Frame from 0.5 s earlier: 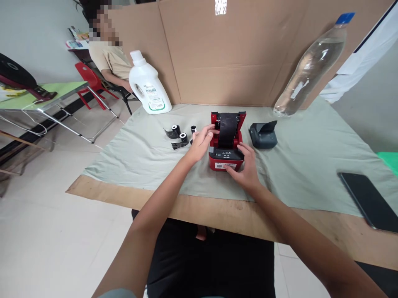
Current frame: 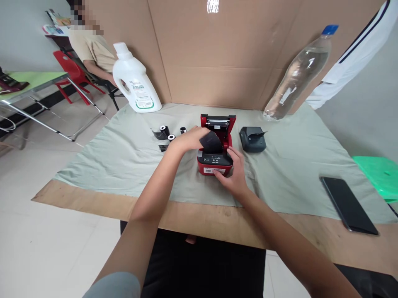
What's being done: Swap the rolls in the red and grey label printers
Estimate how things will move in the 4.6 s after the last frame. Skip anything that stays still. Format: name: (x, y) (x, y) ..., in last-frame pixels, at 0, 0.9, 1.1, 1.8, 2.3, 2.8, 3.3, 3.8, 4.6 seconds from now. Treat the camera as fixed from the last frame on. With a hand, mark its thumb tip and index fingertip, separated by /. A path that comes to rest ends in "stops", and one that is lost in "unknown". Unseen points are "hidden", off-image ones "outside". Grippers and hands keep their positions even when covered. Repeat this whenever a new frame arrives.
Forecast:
black label roll: (211, 142) (216, 141) (215, 141) (153, 118) (123, 111) (117, 113) (118, 114) (124, 118) hidden
left hand: (213, 145)/(210, 147) (210, 146)/(215, 146) (210, 145)/(216, 146) (172, 121)/(170, 111) (147, 110)/(138, 108) (133, 105)/(127, 107) (141, 110)/(131, 108) (137, 111)/(135, 113) unknown

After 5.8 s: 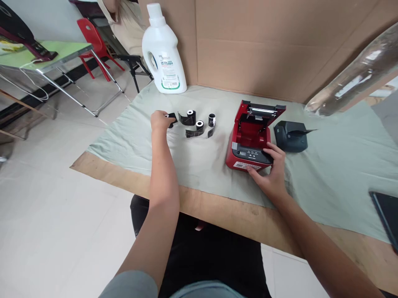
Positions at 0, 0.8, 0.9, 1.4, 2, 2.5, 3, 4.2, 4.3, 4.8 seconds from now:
red label printer: (251, 140) (251, 140) (252, 140) (251, 141) (258, 148) stops
black label roll: (198, 128) (198, 128) (198, 128) (199, 126) (275, 99) (282, 104) (272, 117) (253, 137) (251, 138) (263, 147)
right hand: (247, 166)/(262, 150) (248, 166)/(262, 150) (248, 166)/(262, 150) (248, 166)/(262, 150) (255, 121)/(275, 87) (266, 120)/(276, 93) (270, 129)/(258, 111) (257, 141)/(255, 139) (256, 141)/(254, 137) (266, 132)/(262, 136)

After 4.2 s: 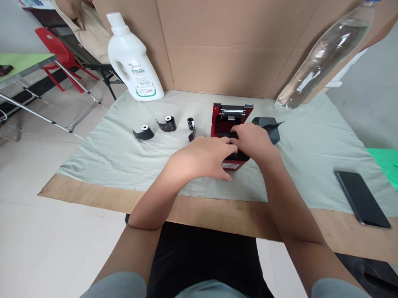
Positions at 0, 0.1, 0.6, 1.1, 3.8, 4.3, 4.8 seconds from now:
red label printer: (229, 137) (229, 137) (229, 137) (231, 139) (229, 144) (229, 108) (230, 109)
black label roll: (228, 137) (228, 137) (233, 146) (239, 150) hidden hidden hidden
left hand: (228, 175)/(230, 161) (228, 171)/(230, 163) (221, 150)/(219, 160) (227, 151)/(222, 162) (217, 148)/(217, 136) (219, 102)/(223, 101) (215, 113)/(215, 108)
right hand: (233, 139)/(232, 138) (233, 139)/(232, 136) (239, 130)/(237, 134) (245, 109)/(243, 107) (228, 166)/(238, 140) (230, 120)/(236, 100) (240, 123)/(259, 100)

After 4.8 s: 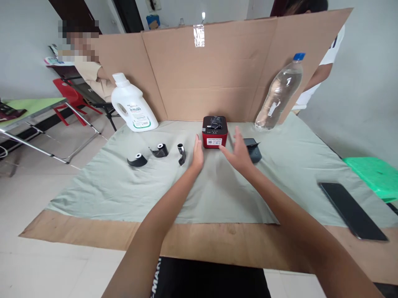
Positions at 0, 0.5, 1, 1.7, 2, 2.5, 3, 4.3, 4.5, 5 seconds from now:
grey label printer: (252, 151) (248, 147) (224, 187) (221, 191) stops
left hand: (201, 138)/(202, 133) (209, 164)/(210, 154) (208, 180)/(214, 172) (206, 195)/(213, 181) (205, 195)/(212, 184) (204, 197)/(210, 182) (201, 199)/(207, 180) stops
right hand: (222, 145)/(235, 125) (241, 158)/(261, 147) (215, 200)/(237, 184) (211, 207)/(231, 193) stops

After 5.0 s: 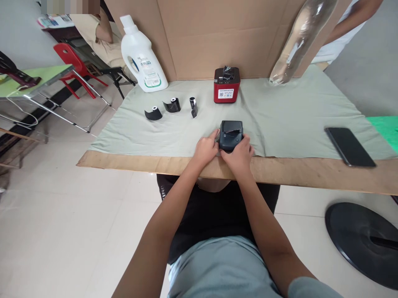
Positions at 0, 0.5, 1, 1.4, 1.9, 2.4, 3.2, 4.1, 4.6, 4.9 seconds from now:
grey label printer: (231, 136) (227, 127) (223, 120) (223, 118) (230, 127) (231, 125) (223, 122) (228, 124) stops
left hand: (215, 143)/(217, 129) (218, 142)/(219, 129) (219, 140)/(217, 128) (218, 137)/(219, 129) (216, 141)/(221, 132) (213, 142)/(222, 135) (217, 146)/(221, 133) (228, 143)/(222, 135) stops
right hand: (222, 149)/(241, 134) (240, 132)/(247, 128) (247, 113)/(246, 116) (246, 113)/(244, 116) (244, 113)/(242, 117) (244, 116)/(240, 110) (245, 119)/(244, 116) (248, 135)/(240, 133) (245, 133)/(241, 119) (239, 120)/(238, 105)

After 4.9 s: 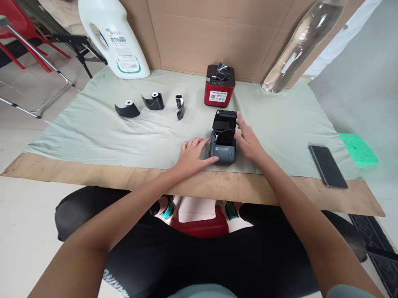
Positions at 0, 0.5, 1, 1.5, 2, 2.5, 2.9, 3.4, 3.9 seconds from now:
black label roll with white core: (225, 137) (224, 138) (224, 140) (228, 132) (217, 157) (213, 158) (212, 160) (208, 163) (210, 164)
left hand: (217, 157)/(211, 140) (211, 163)/(219, 136) (210, 161)/(220, 136) (210, 161)/(220, 138) (210, 158)/(211, 152) (209, 159)/(212, 154) (210, 166)/(212, 156) (212, 170)/(211, 158) (209, 170)/(211, 161)
right hand: (232, 131)/(232, 113) (230, 132)/(227, 130) (221, 142)/(224, 137) (231, 134)/(231, 128) (221, 160)/(215, 151) (219, 163)/(213, 155) (212, 166)/(213, 154) (213, 168)/(210, 157) (214, 168)/(207, 163)

